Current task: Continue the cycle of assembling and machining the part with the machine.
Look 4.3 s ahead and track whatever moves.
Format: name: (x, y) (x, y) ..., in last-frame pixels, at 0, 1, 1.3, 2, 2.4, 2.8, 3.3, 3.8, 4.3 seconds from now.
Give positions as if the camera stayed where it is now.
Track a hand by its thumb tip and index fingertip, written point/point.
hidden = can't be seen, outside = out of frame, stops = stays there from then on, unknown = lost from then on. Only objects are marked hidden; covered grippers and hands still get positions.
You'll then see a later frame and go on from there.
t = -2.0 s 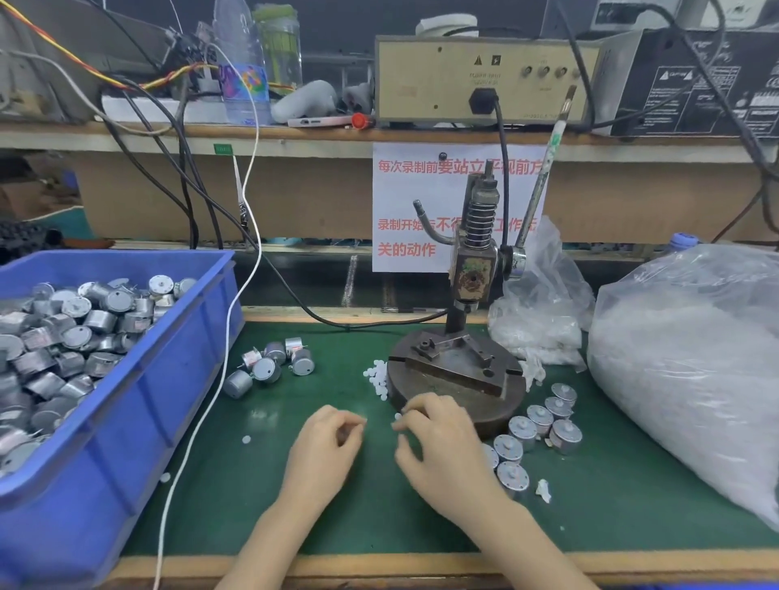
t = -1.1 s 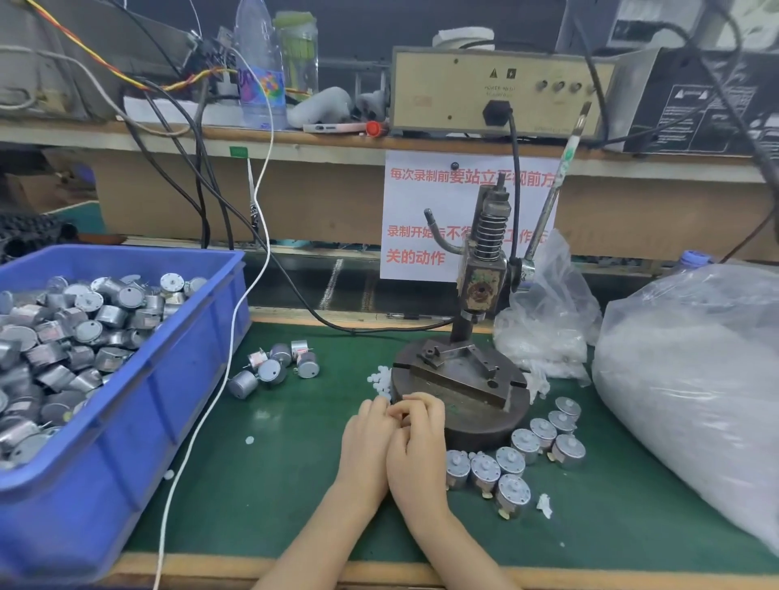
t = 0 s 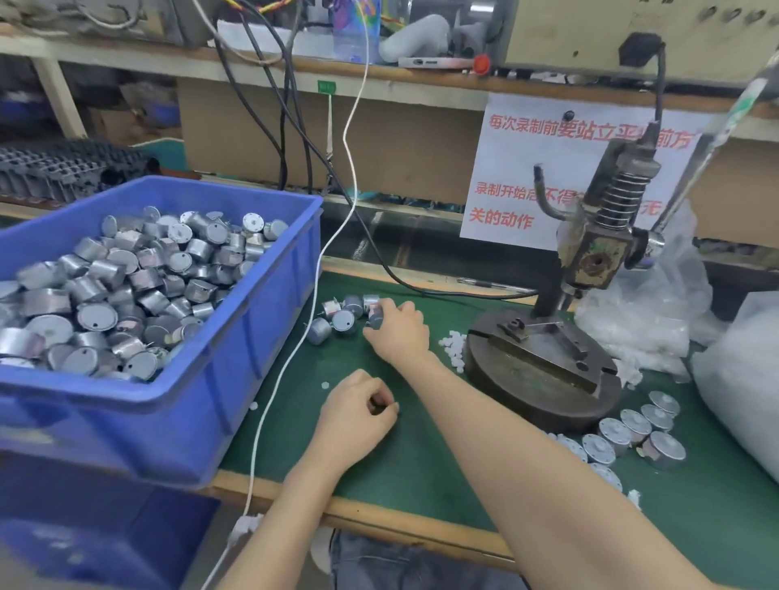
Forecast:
small silver cylindrical motor: (375, 317) (410, 380) (402, 394) (389, 400) (382, 396) (379, 398) (415, 415) (504, 367) (556, 333)
left hand: (394, 402)/(391, 405) (399, 403)/(396, 407) (380, 386)/(387, 395) (372, 388)/(382, 397) (364, 383)/(377, 382) (357, 390)/(374, 384) (358, 387)/(375, 387) stops
right hand: (367, 324)/(383, 304) (404, 356)/(404, 354) (407, 374)/(398, 353) (383, 388)/(381, 353) (378, 394)/(378, 353) (374, 400)/(376, 358) (397, 411)/(417, 390) (483, 356)/(493, 340) (537, 332)/(556, 322)

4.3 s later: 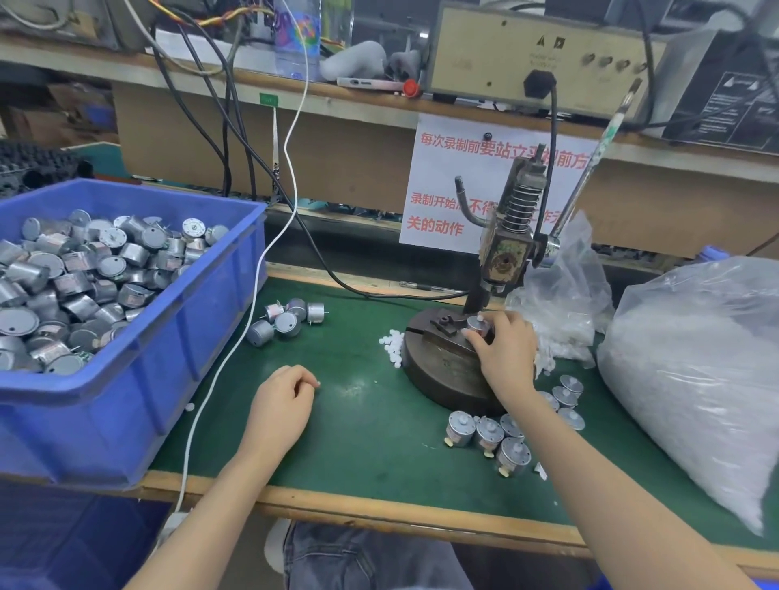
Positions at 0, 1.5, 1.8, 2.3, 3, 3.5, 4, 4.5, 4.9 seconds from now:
small silver cylindrical motor: (477, 325) (487, 327) (487, 327) (476, 327) (407, 409) (435, 410) stops
metal hand press lever: (596, 158) (624, 216) (622, 206) (596, 160) stops
left hand: (298, 382)/(317, 386) (311, 387)/(319, 387) (313, 388)/(319, 387) (315, 388)/(320, 387) (312, 386)/(317, 385) (313, 385)/(317, 382) (372, 370)/(374, 359) (397, 356)/(392, 359) (388, 361)/(387, 360)
right hand: (466, 326)/(483, 318) (577, 217)/(585, 225) (573, 231)/(584, 208) (463, 329)/(475, 309) (384, 403)/(391, 385) (365, 424)/(365, 419) (388, 391)/(379, 393) (394, 384)/(385, 386) (394, 386)/(384, 387)

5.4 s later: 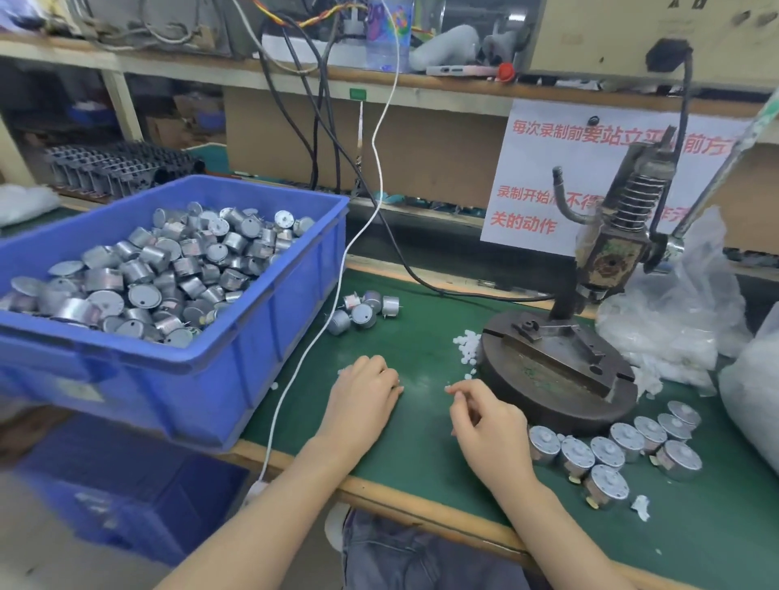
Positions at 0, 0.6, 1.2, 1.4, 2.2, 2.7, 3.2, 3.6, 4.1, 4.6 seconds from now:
small silver cylindrical motor: (363, 316) (359, 315) (391, 330) (421, 356) (398, 375) (393, 375) (388, 371) (390, 372) (405, 363) (411, 358)
left hand: (403, 376)/(397, 374) (397, 372)/(391, 365) (396, 379)/(388, 391) (393, 376)/(391, 384) (367, 375)/(382, 377) (369, 374)/(382, 379) (355, 373)/(377, 369) (351, 356)/(374, 352) (386, 360)/(388, 370) (402, 367)/(394, 370)
right hand: (458, 397)/(448, 395) (357, 322)/(356, 298) (384, 332)/(392, 314) (411, 352)/(416, 337) (393, 368)/(392, 336) (388, 370)/(387, 337) (384, 374)/(383, 338) (376, 378)/(375, 341) (396, 371)/(400, 355) (397, 369)/(417, 357)

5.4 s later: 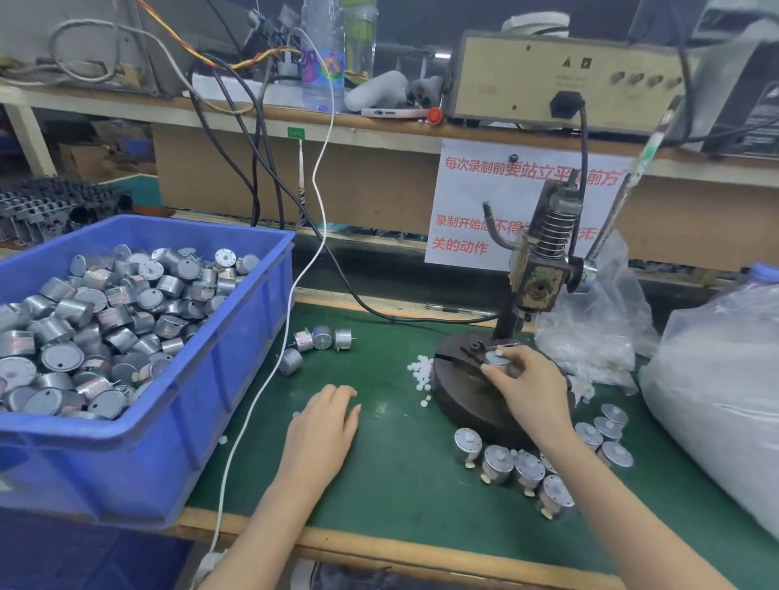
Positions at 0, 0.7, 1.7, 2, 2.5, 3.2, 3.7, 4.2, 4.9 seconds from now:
metal hand press lever: (634, 179) (634, 179) (661, 241) (632, 181) stops
left hand: (357, 400)/(354, 391) (347, 404)/(345, 414) (340, 412)/(348, 415) (342, 412)/(350, 414) (343, 409)/(350, 411) (345, 409)/(348, 410) (426, 401)/(416, 386) (425, 400)/(424, 398) (353, 461)/(348, 456)
right hand: (484, 363)/(495, 351) (559, 328)/(575, 304) (605, 247)/(605, 248) (534, 328)/(531, 322) (490, 356)/(497, 335) (435, 449)/(434, 425) (437, 436)/(437, 430) (447, 432)/(438, 432) (445, 426)/(436, 426)

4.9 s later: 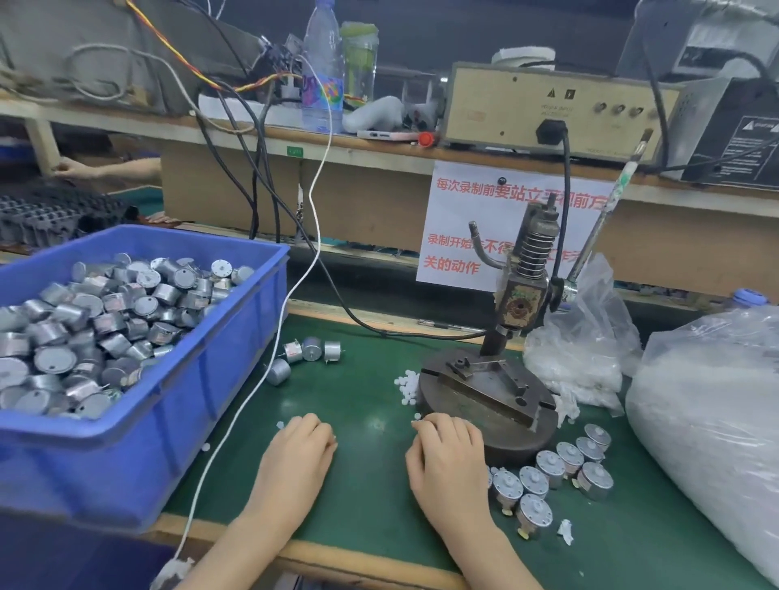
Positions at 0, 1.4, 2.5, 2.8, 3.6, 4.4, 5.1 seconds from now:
small silver cylindrical motor: (332, 352) (347, 406) (340, 428) (339, 427) (331, 428) (338, 426) (385, 411)
left hand: (333, 472)/(327, 467) (324, 421)/(320, 431) (313, 413)/(315, 434) (312, 412)/(315, 434) (309, 413)/(312, 435) stops
right hand: (424, 440)/(416, 440) (347, 405)/(345, 392) (336, 413)/(340, 386) (336, 415)/(341, 387) (318, 426)/(328, 385) (315, 430)/(326, 392) (364, 409)/(372, 392)

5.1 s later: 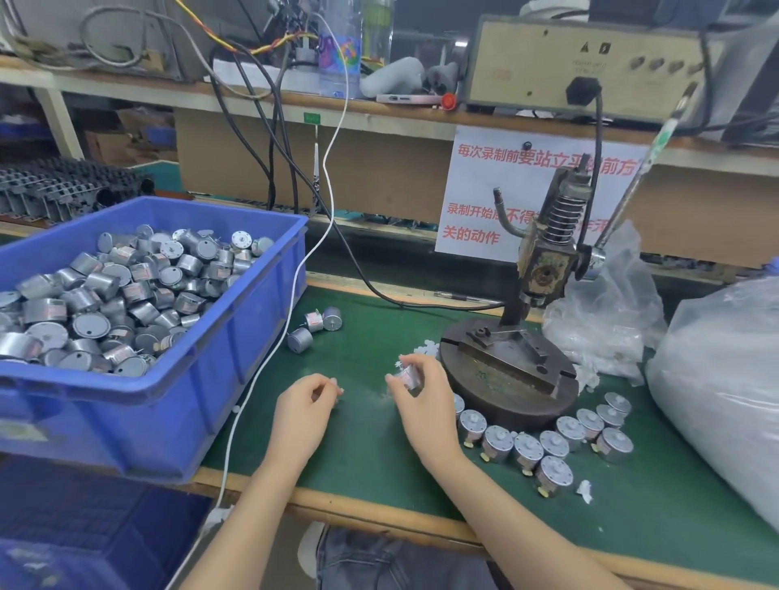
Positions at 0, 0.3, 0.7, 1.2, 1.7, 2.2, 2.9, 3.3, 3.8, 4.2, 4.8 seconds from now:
small silver cylindrical motor: (410, 376) (470, 349) (520, 343) (519, 338) (519, 339) (519, 339) (515, 339) (504, 346) (428, 394) stops
metal hand press lever: (646, 164) (646, 164) (646, 164) (646, 164) (645, 167) (677, 216) (646, 166) stops
left hand: (331, 380)/(340, 397) (329, 380)/(340, 397) (329, 381)/(340, 397) (329, 383)/(340, 397) (373, 377)/(386, 395) (390, 378)/(390, 401) (386, 389)/(390, 403) (371, 398)/(380, 409) (353, 387)/(350, 396) (342, 379)/(340, 390) (311, 351)/(288, 317)
right hand: (388, 375)/(396, 359) (455, 349)/(461, 331) (507, 341)/(523, 324) (501, 335)/(531, 323) (597, 222)/(601, 202) (610, 236)/(625, 232) (518, 340)/(523, 334) (489, 348)/(504, 333) (415, 391)/(420, 375) (426, 351)/(416, 346) (423, 361)/(412, 358)

